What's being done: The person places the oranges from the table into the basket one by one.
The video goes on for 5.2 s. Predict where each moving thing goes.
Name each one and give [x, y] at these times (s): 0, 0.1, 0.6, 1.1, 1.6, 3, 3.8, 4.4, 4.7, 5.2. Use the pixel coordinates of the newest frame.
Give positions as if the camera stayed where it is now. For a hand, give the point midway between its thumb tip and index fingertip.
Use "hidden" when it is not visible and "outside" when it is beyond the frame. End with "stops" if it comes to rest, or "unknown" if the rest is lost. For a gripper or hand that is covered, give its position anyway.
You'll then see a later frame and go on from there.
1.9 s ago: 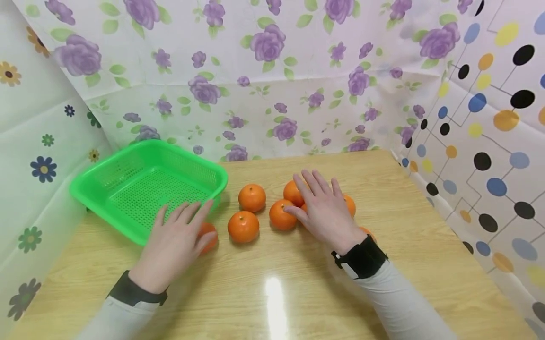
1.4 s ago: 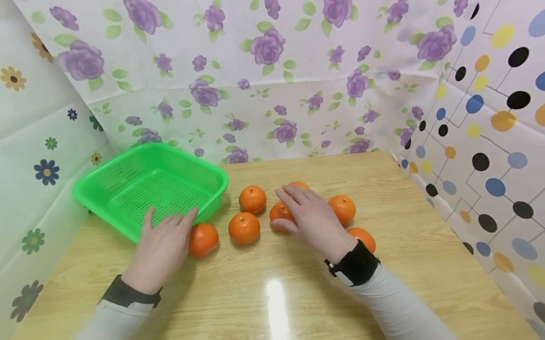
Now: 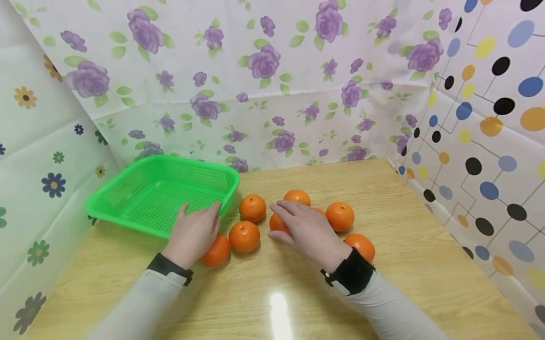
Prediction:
green plastic basket: [163, 195] [164, 195] [169, 195] [173, 194] [172, 193] [190, 189] [217, 186] [234, 183] [239, 181] [242, 181]
orange: [253, 209] [253, 209] [253, 209] [253, 209] [253, 209] [263, 207] [291, 203] [304, 207] stops
orange: [297, 202] [297, 202] [297, 202] hidden hidden hidden hidden hidden hidden [322, 187]
left hand: [220, 209] [222, 208] [231, 203] [237, 194] [230, 194] [215, 204] [214, 209] [216, 207] [219, 206] [222, 205]
right hand: [268, 218] [268, 217] [269, 216] [273, 210] [252, 197] [250, 200] [277, 194] [292, 193] [296, 193] [285, 200]

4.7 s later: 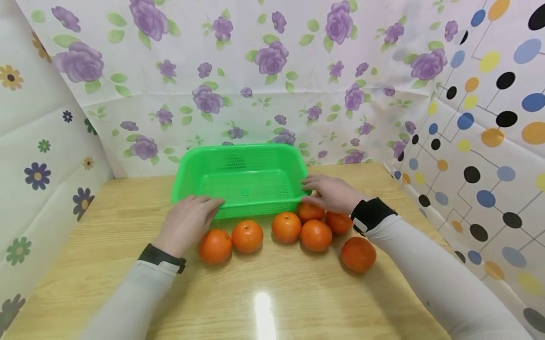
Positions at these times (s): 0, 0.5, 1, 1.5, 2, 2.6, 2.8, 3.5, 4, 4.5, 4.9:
orange: [215, 246] [215, 246] [215, 246] [215, 246] [215, 246] [217, 245] [216, 245] [215, 243] [215, 222] [214, 188] [214, 183]
left hand: [220, 205] [224, 205] [224, 204] [222, 216] [226, 235] [225, 242] [225, 244] [224, 243] [223, 224] [219, 188] [219, 180]
right hand: [299, 194] [288, 201] stops

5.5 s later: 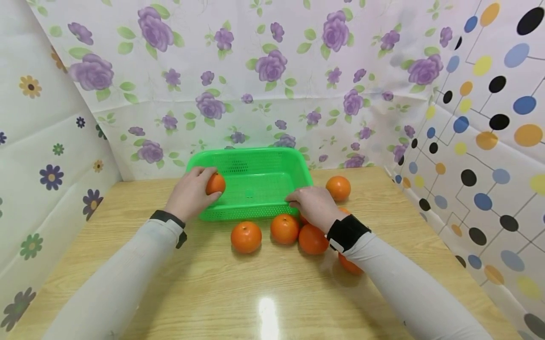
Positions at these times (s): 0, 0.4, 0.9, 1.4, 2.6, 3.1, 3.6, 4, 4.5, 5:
orange: [213, 185] [213, 187] [212, 188] [212, 190] [212, 194] stops
left hand: [217, 181] [217, 182] [216, 183] [216, 185] [218, 191] stops

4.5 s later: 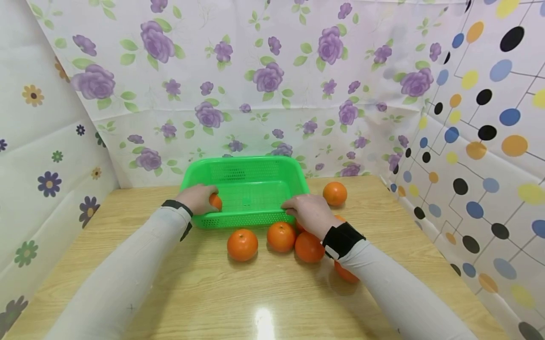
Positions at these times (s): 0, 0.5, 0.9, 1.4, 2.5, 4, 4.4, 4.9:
left hand: [217, 200] [217, 200] [217, 199] [216, 194] [225, 204] [254, 244] stops

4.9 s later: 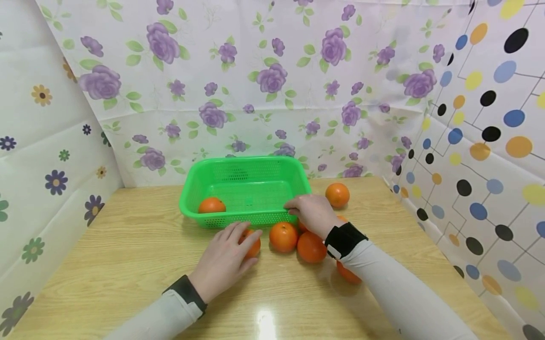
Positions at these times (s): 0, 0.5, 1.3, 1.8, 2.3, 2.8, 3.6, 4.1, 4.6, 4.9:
orange: [246, 245] [246, 244] [246, 243] [246, 243] [246, 241] [248, 239] [238, 221] [230, 204] [221, 184] [217, 178]
left hand: [257, 244] [256, 245] [254, 245] [254, 245] [253, 243] [253, 242] [243, 223] [235, 206] [228, 188] [223, 182]

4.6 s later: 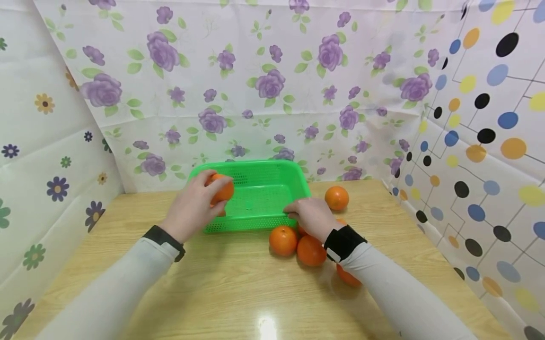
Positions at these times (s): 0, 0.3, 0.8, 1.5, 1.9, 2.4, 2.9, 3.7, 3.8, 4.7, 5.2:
orange: [221, 188] [216, 182] [213, 180] [210, 184] [212, 186] [213, 191] [213, 197] stops
left hand: [228, 192] [223, 187] [220, 181] [216, 185] [218, 185] [220, 189] [220, 193] [218, 188] [218, 187] [222, 193] [221, 207]

